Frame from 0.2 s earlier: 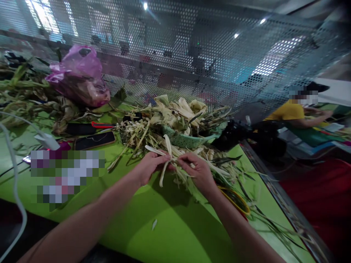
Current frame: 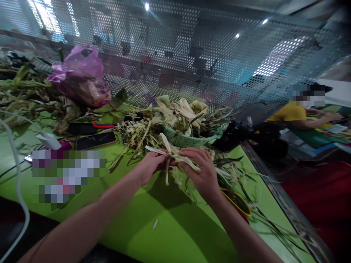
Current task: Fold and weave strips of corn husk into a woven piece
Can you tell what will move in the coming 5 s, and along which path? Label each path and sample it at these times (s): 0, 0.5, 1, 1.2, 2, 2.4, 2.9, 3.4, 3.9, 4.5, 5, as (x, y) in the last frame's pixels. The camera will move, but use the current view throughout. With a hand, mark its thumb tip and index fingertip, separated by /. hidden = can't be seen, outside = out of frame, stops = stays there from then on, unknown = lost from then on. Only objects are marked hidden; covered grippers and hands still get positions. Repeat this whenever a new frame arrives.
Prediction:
woven corn husk strips: (172, 156) (168, 159) (174, 160) (177, 161) (172, 162) (173, 159) (173, 160) (171, 165) (175, 165) (175, 160) (171, 164)
left hand: (172, 155)/(171, 155) (173, 156)/(172, 159) (180, 161)/(177, 162) (180, 161)/(181, 165) (172, 167)/(176, 165) (178, 163)/(183, 160) (174, 161)/(180, 159) (170, 173)/(173, 174) (177, 170)/(178, 168) (175, 166)/(175, 166) (171, 169)/(171, 169)
right hand: (182, 161)/(179, 155) (173, 173)/(164, 173) (180, 162)/(180, 162) (183, 160)/(184, 162) (181, 163)/(176, 163) (182, 162)/(181, 156) (179, 161)/(178, 161) (174, 167)/(173, 166) (177, 164)/(181, 164) (182, 160)/(183, 158) (175, 166)/(172, 164)

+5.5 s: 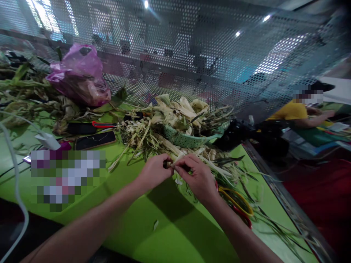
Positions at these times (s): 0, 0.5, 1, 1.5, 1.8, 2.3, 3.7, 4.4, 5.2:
woven corn husk strips: (171, 164) (173, 166) (172, 167) (173, 163) (172, 165) (176, 160) (177, 158) (180, 164) (177, 159)
left hand: (170, 169)/(171, 169) (169, 173)/(170, 172) (171, 174)/(170, 174) (173, 169)/(172, 167) (172, 171)/(172, 170) (177, 164)/(176, 161) (177, 162)/(180, 162) (180, 169)/(185, 170) (180, 163)/(174, 166)
right hand: (178, 166)/(177, 169) (177, 168)/(174, 170) (177, 170)/(174, 167) (178, 163)/(180, 161) (174, 166)/(178, 166) (179, 162)/(183, 159) (184, 160)/(185, 149) (186, 157)/(186, 160) (185, 158)/(186, 165)

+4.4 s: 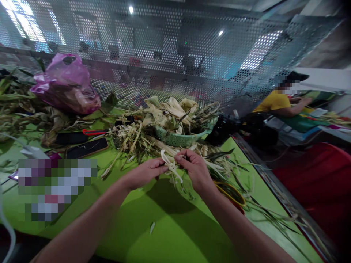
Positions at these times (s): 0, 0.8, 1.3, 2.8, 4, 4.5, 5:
woven corn husk strips: (171, 164) (167, 159) (168, 157) (172, 168) (174, 165) (168, 161) (168, 161)
left hand: (170, 168)/(176, 169) (170, 162)/(165, 166) (166, 160)/(166, 162) (178, 180)/(177, 186) (175, 167)/(178, 171) (168, 158)/(169, 162) (166, 156)/(166, 162)
right hand: (176, 156)/(177, 159) (174, 157)/(176, 164) (176, 158)/(176, 162) (170, 162)/(173, 164) (176, 154)/(181, 162) (172, 160)/(175, 168) (173, 161)/(177, 169)

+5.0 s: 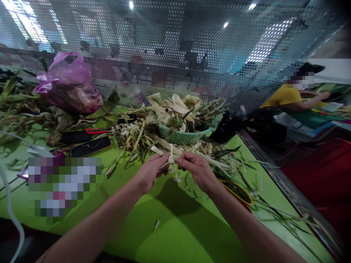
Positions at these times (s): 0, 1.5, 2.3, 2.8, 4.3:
left hand: (170, 154)/(170, 160) (168, 152)/(161, 158) (172, 156)/(171, 164) (178, 165)/(181, 166) (171, 156)/(172, 161)
right hand: (177, 159)/(182, 168) (173, 162)/(175, 165) (178, 156)/(178, 160) (181, 156)/(185, 161) (186, 151)/(186, 149)

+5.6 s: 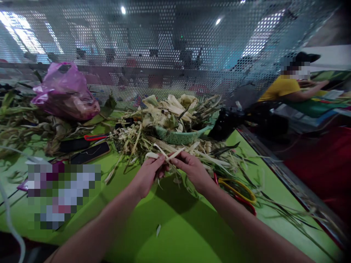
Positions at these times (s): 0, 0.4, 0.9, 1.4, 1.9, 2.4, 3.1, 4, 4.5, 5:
woven corn husk strips: (167, 160) (172, 163) (165, 164) (164, 170) (167, 160) (168, 160) (167, 160) (164, 157) (165, 163) (171, 161)
left hand: (166, 156)/(168, 162) (175, 163)/(173, 169) (167, 170)/(171, 169) (176, 173)/(172, 175) (169, 160)/(170, 164) (167, 157)/(165, 164) (171, 161)/(170, 166) (165, 156)/(166, 161) (169, 167)/(168, 170) (177, 169)/(179, 170)
right hand: (172, 159)/(171, 161) (175, 158)/(177, 161) (170, 167)/(168, 162) (167, 172)/(164, 175) (175, 165)/(176, 166) (174, 162)/(175, 163) (171, 163)/(173, 165) (171, 160)/(170, 161) (172, 166)/(167, 165) (172, 162)/(176, 157)

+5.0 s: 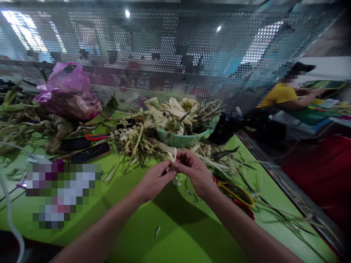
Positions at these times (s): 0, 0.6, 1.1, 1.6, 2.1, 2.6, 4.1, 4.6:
left hand: (178, 170)/(180, 172) (171, 170)/(172, 169) (173, 169)/(166, 165) (169, 166)/(169, 165) (173, 165)/(171, 166) (172, 165)/(170, 166) (173, 168)/(172, 167) (172, 166)/(169, 167)
right hand: (173, 164)/(177, 159) (176, 166)/(178, 164) (173, 165)/(173, 167) (176, 163)/(177, 167) (177, 163)/(178, 166) (178, 164)/(176, 166) (178, 166)/(179, 170) (176, 163)/(176, 163)

